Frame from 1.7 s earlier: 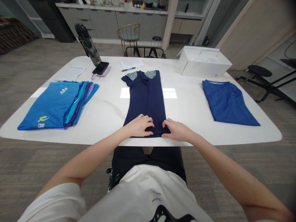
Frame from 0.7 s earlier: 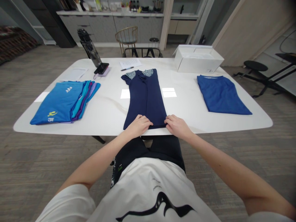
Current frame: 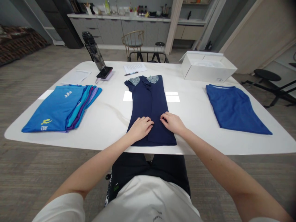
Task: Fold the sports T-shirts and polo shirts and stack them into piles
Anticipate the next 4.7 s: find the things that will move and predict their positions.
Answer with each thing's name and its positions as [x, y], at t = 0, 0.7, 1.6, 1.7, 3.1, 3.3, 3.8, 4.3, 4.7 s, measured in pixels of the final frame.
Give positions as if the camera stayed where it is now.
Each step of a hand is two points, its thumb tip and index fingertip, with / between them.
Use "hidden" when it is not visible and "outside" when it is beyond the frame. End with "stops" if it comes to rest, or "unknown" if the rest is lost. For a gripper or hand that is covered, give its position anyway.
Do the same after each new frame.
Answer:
navy polo shirt with patterned shoulders: [150, 107] [149, 113] [151, 106] [153, 107] [155, 110] [155, 111] [155, 110] [156, 109] [157, 109]
left hand: [152, 125]/[153, 124] [130, 81]/[127, 79] [145, 66]/[145, 68] [150, 66]/[150, 68] [150, 103]/[149, 103] [149, 110]/[147, 108] [143, 123]/[142, 123] [148, 141]/[151, 135] [153, 145]/[156, 142]
right hand: [161, 119]/[161, 119] [141, 82]/[140, 81] [149, 71]/[147, 70] [152, 71]/[151, 71] [152, 101]/[150, 101] [154, 100]/[152, 101] [155, 110]/[152, 110] [158, 126]/[155, 125] [164, 134]/[160, 134]

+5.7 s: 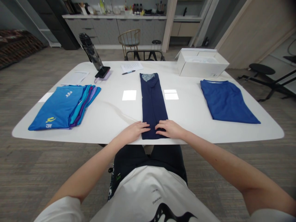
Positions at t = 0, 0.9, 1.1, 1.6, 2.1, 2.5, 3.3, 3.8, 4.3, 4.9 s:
navy polo shirt with patterned shoulders: [153, 104] [153, 95] [153, 93] [152, 90] [152, 81] [151, 84] [150, 84] [150, 83] [150, 84] [152, 105]
left hand: [139, 131]/[151, 130] [148, 107]/[148, 108] [147, 90]/[147, 92] [147, 81]/[146, 80] [147, 68]/[146, 64] [143, 75]/[144, 70] [148, 83]/[148, 80] [150, 94]/[151, 88] [143, 97]/[145, 98] [148, 95]/[150, 91]
right hand: [156, 133]/[155, 130] [166, 108]/[165, 109] [160, 91]/[162, 95] [157, 82]/[158, 84] [158, 67]/[158, 67] [157, 75]/[155, 73] [153, 82]/[152, 79] [153, 92]/[153, 86] [160, 97]/[158, 98] [156, 94]/[153, 93]

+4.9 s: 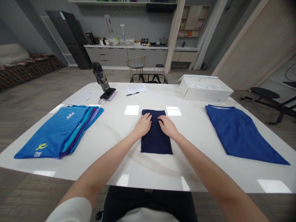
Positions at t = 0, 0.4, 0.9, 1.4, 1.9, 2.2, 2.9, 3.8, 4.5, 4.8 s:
navy polo shirt with patterned shoulders: [155, 132] [155, 131] [156, 131] [156, 133] [177, 131] [228, 136] [257, 150] [237, 133] [235, 128] [235, 128]
left hand: [151, 121]/[153, 116] [153, 116]/[150, 110] [148, 114]/[146, 112] [151, 118]/[146, 112] [175, 108]/[171, 105] [221, 107]/[222, 104] [240, 123]/[235, 119] [228, 130]/[228, 123] [164, 124]/[166, 124] [115, 127]/[118, 126]
right hand: [160, 121]/[157, 118] [156, 115]/[159, 110] [161, 115]/[162, 109] [163, 118]/[163, 115] [194, 114]/[191, 111] [264, 123]/[256, 114] [273, 129]/[267, 126] [230, 126]/[229, 121] [167, 126]/[165, 124] [122, 127]/[120, 126]

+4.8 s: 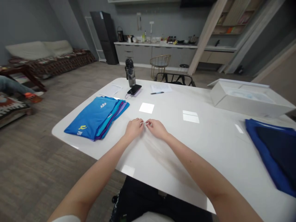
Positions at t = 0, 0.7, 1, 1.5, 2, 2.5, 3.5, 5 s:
blue Yantai Marathon T-shirt: [94, 116] [87, 112] [94, 112] [149, 113] [174, 115] [189, 117] [183, 117] [179, 115]
left hand: [141, 124]/[143, 123] [99, 115]/[101, 116] [121, 115]/[122, 116] [172, 112]/[171, 111] [167, 122]/[168, 118] [171, 115]/[170, 115] [167, 112]/[169, 113] [157, 106]/[155, 100]
right hand: [147, 124]/[145, 124] [108, 115]/[105, 111] [123, 115]/[120, 115] [184, 114]/[181, 115] [212, 112]/[209, 112] [217, 120]/[216, 114] [197, 110]/[195, 114] [201, 116]/[200, 116]

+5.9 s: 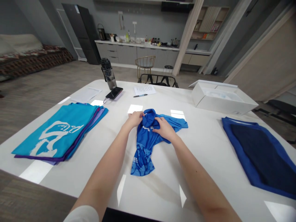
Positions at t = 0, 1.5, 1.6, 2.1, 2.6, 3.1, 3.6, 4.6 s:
blue Yantai Marathon T-shirt: [149, 136] [155, 127] [155, 127] [173, 138] [156, 138] [154, 137] [154, 126] [159, 122]
left hand: [141, 120]/[145, 118] [147, 110]/[148, 109] [149, 113]/[150, 111] [141, 95]/[135, 101] [151, 113]/[146, 115] [149, 111]/[147, 114] [145, 103]/[143, 98] [143, 100]/[141, 99]
right hand: [153, 130]/[153, 120] [169, 121]/[168, 121] [172, 119]/[171, 120] [228, 133]/[213, 133] [184, 122]/[185, 119] [182, 118]/[181, 119] [178, 106]/[183, 105] [185, 107]/[187, 105]

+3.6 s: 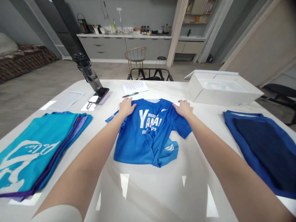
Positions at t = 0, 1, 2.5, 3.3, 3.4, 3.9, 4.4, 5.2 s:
blue Yantai Marathon T-shirt: [148, 129] [154, 124] [155, 129] [155, 150] [155, 152] [156, 164] [155, 163] [160, 180]
left hand: [135, 104]/[133, 98] [132, 101]/[131, 99] [144, 153]/[145, 148] [174, 190]/[166, 167] [172, 189]/[168, 166] outside/[168, 214] [150, 217]/[158, 205] outside
right hand: [174, 103]/[179, 101] [182, 104]/[183, 102] [169, 156]/[171, 148] [181, 189]/[177, 171] [184, 193]/[181, 174] [188, 198]/[173, 180] [175, 207]/[169, 203] outside

